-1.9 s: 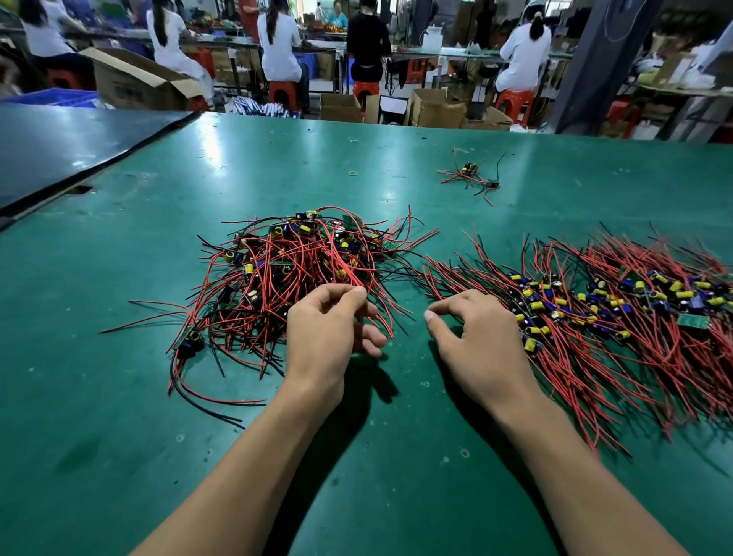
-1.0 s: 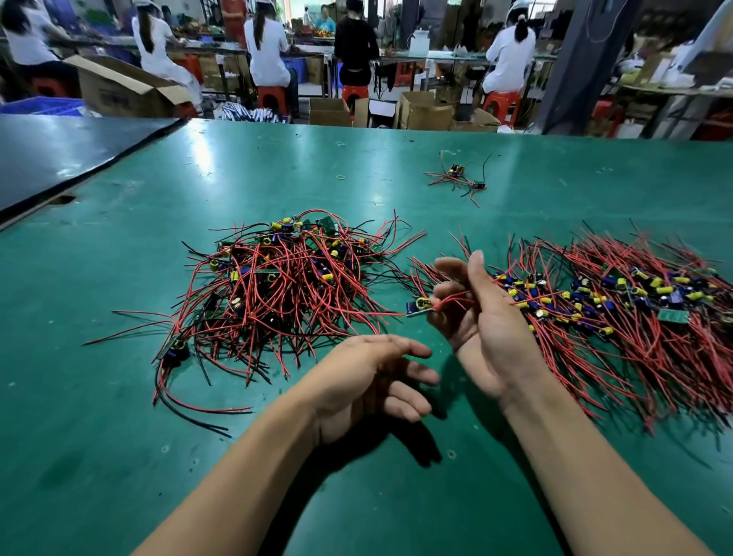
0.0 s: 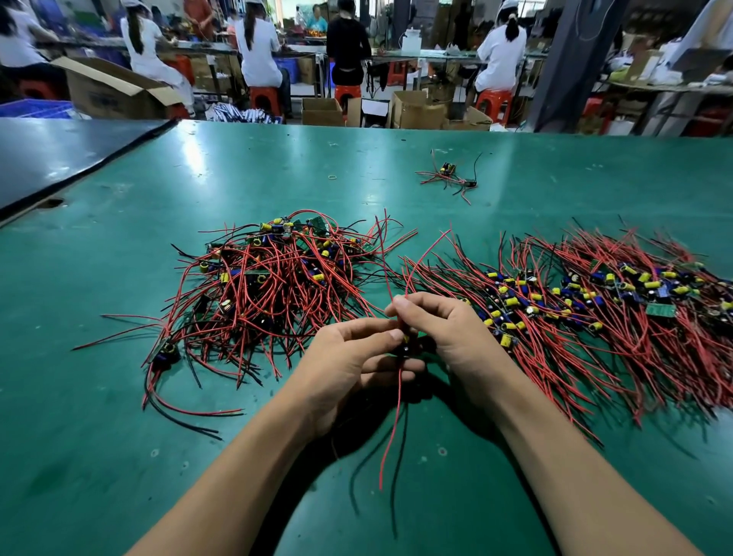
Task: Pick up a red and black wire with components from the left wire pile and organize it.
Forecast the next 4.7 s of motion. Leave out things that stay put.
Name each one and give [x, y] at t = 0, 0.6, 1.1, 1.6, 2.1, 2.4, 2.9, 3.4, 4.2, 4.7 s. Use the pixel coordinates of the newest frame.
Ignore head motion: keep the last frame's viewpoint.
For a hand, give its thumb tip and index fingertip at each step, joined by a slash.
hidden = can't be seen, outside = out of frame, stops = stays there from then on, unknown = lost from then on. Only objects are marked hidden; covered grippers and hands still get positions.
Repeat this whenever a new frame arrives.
red and black wire with circuit board: [407, 344] [399, 358] [390, 371] [397, 367] [392, 369] [393, 369] [391, 348] [356, 288] [407, 343] [387, 353]
left hand: [405, 339]/[412, 336] [400, 341]/[405, 346] [400, 353]/[405, 362] [408, 343]/[409, 356] [407, 347]/[409, 365] [417, 351]/[414, 368] [396, 323]/[399, 336] [345, 274]/[345, 285] [400, 338]/[411, 331] [394, 336]/[404, 340]
right hand: [388, 306]/[389, 317] [395, 299]/[383, 320] [382, 321]/[372, 327] [415, 279]/[400, 311] [413, 288]/[404, 312] [449, 270]/[426, 300] [449, 261]/[408, 290] [387, 282]/[388, 309] [390, 301]/[407, 311] [380, 321]/[366, 323]

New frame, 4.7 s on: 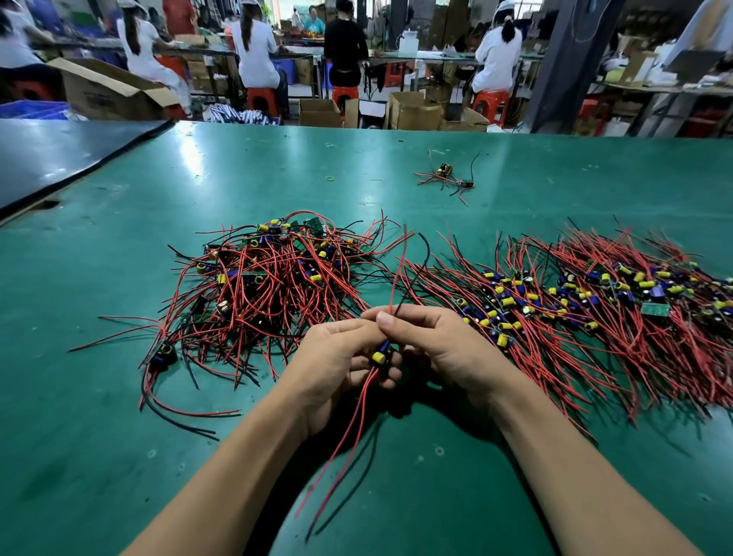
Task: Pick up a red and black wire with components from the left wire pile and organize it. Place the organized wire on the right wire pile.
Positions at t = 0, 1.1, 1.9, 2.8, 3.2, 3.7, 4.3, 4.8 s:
red and black wire with circuit board: [384, 353] [374, 365] [379, 367] [382, 355] [382, 319] [451, 328] hidden hidden
left hand: [391, 336]/[400, 340] [396, 347]/[409, 353] [405, 352]/[409, 364] [392, 329]/[403, 344] [350, 286]/[380, 300] [333, 302]/[327, 271] [320, 306]/[310, 291] [331, 304]/[314, 309]
right hand: [376, 321]/[362, 323] [443, 262]/[419, 281] [420, 273]/[423, 289] [447, 259]/[421, 285] [361, 322]/[384, 307] [455, 283]/[472, 268] [408, 319]/[411, 320] [409, 318]/[412, 323]

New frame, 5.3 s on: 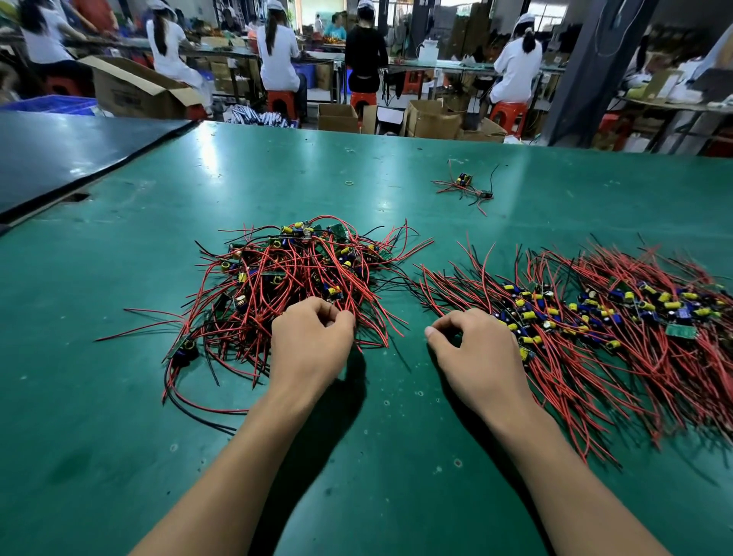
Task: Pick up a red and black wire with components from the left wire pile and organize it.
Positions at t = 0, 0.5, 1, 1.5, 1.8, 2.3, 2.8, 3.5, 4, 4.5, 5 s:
red and black wire with circuit board: [332, 291] [328, 276] [387, 314] [447, 281] [440, 292] [436, 309] [440, 332] [405, 356] [416, 380] [419, 379] [402, 365]
left hand: [344, 309]/[343, 329] [330, 285]/[334, 287] [418, 342]/[418, 350] [390, 301]/[399, 340] [404, 300]/[430, 331] [430, 340]/[413, 320] [426, 323]/[453, 335] [419, 334]/[423, 345] [425, 364]/[422, 372] [426, 357]/[435, 360] [420, 339]/[432, 347]
right hand: [430, 327]/[431, 331] [430, 326]/[431, 331] [414, 346]/[398, 293] [444, 285]/[442, 274] [447, 283]/[420, 287] [458, 271]/[425, 289] [439, 278]/[402, 292] [415, 292]/[366, 323] [402, 329]/[392, 335] [427, 298]/[429, 319] [415, 305]/[396, 311]

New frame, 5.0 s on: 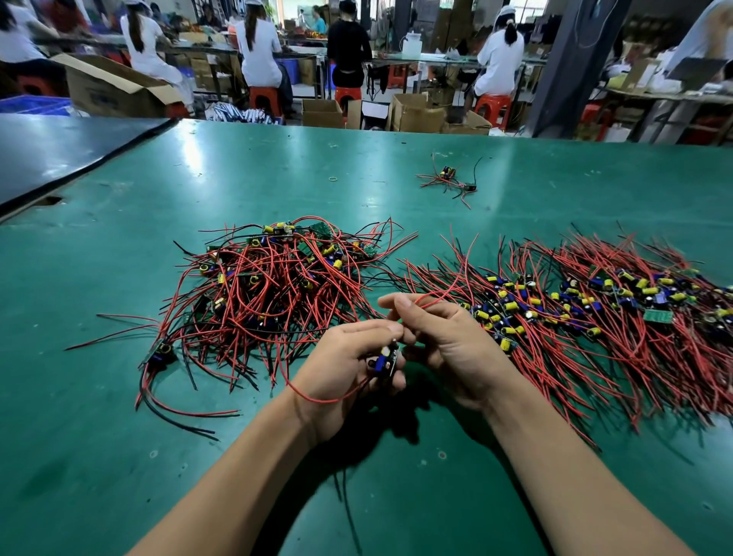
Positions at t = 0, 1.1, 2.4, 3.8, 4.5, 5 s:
red and black wire with circuit board: [384, 361] [391, 368] [392, 345] [364, 316] [399, 353] [391, 370]
left hand: [402, 334]/[413, 341] [407, 349]/[402, 362] [369, 293]/[398, 311] [359, 309]/[377, 303] [395, 341]/[413, 342] [411, 340]/[415, 363]
right hand: [395, 300]/[377, 307] [419, 297]/[417, 317] [420, 278]/[398, 307] [462, 257]/[405, 289] [403, 296]/[390, 317] [396, 311]/[393, 329]

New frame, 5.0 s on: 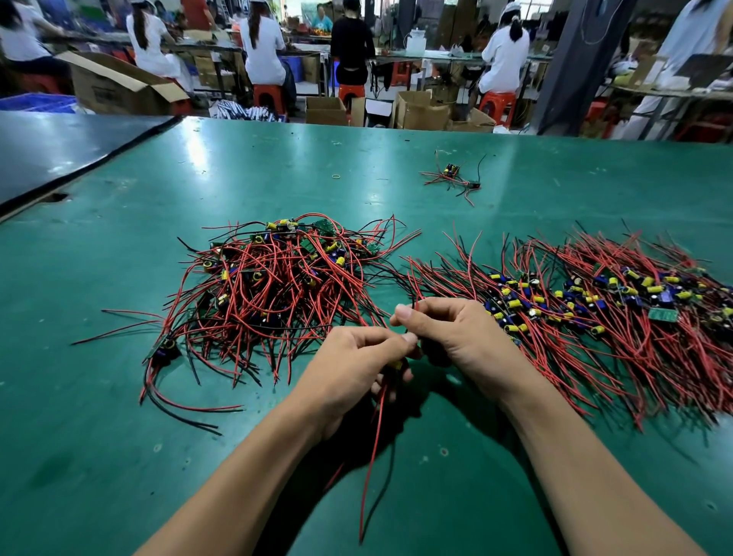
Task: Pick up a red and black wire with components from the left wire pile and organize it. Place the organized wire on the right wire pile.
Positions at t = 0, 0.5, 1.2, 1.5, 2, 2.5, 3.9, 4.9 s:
red and black wire with circuit board: [393, 367] [392, 373] [391, 388] [384, 382] [386, 377] [389, 381] hidden hidden
red and black wire with circuit board: hidden hidden hidden hidden hidden hidden [338, 259] [378, 310]
left hand: [414, 337]/[418, 360] [416, 344]/[433, 354] [420, 361]/[422, 370] [416, 356]/[420, 366] [412, 349]/[410, 359] [420, 359]/[422, 366] [346, 309]/[344, 332] [430, 380]/[406, 394]
right hand: [399, 308]/[395, 326] [425, 279]/[414, 303] [426, 288]/[410, 310] [446, 275]/[439, 290] [406, 290]/[385, 329] [450, 275]/[441, 282] [416, 326]/[416, 324] [386, 336]/[383, 300]

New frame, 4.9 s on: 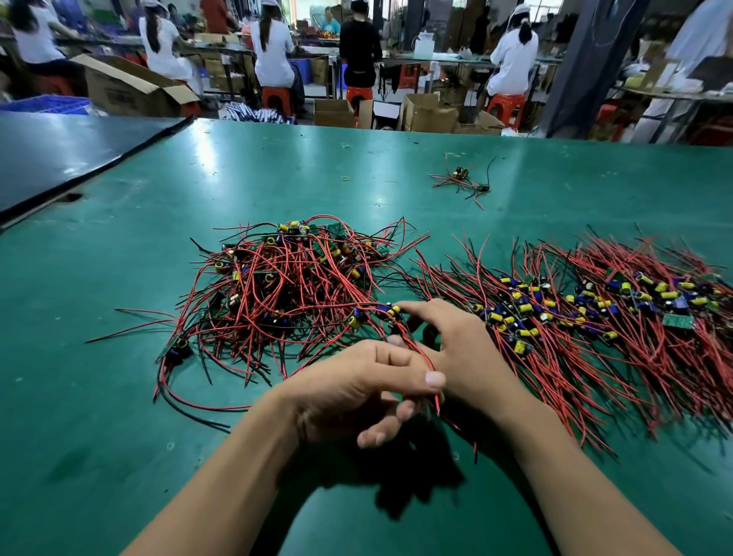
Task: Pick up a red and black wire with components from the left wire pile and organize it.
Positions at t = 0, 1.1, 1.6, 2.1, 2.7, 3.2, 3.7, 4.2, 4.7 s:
red and black wire with circuit board: [389, 312] [426, 301] [410, 316] [495, 272] [419, 329] [407, 347] [403, 365] [414, 363] [397, 370]
red and black wire with circuit board: [357, 318] [377, 301] [385, 309] stops
left hand: [442, 383]/[418, 397] [379, 339]/[383, 338] [349, 302]/[345, 321] [387, 299]/[391, 315] [415, 327]/[417, 335] [421, 324]/[429, 335] [417, 339]/[426, 354] [426, 339]/[427, 356] [414, 343]/[415, 363]
right hand: [396, 338]/[393, 302] [408, 307]/[416, 298] [406, 302]/[423, 300] [489, 254]/[470, 252] [421, 300]/[410, 286] [417, 299]/[424, 299] [400, 319]/[384, 320] [438, 284]/[441, 310] [412, 302]/[406, 322]

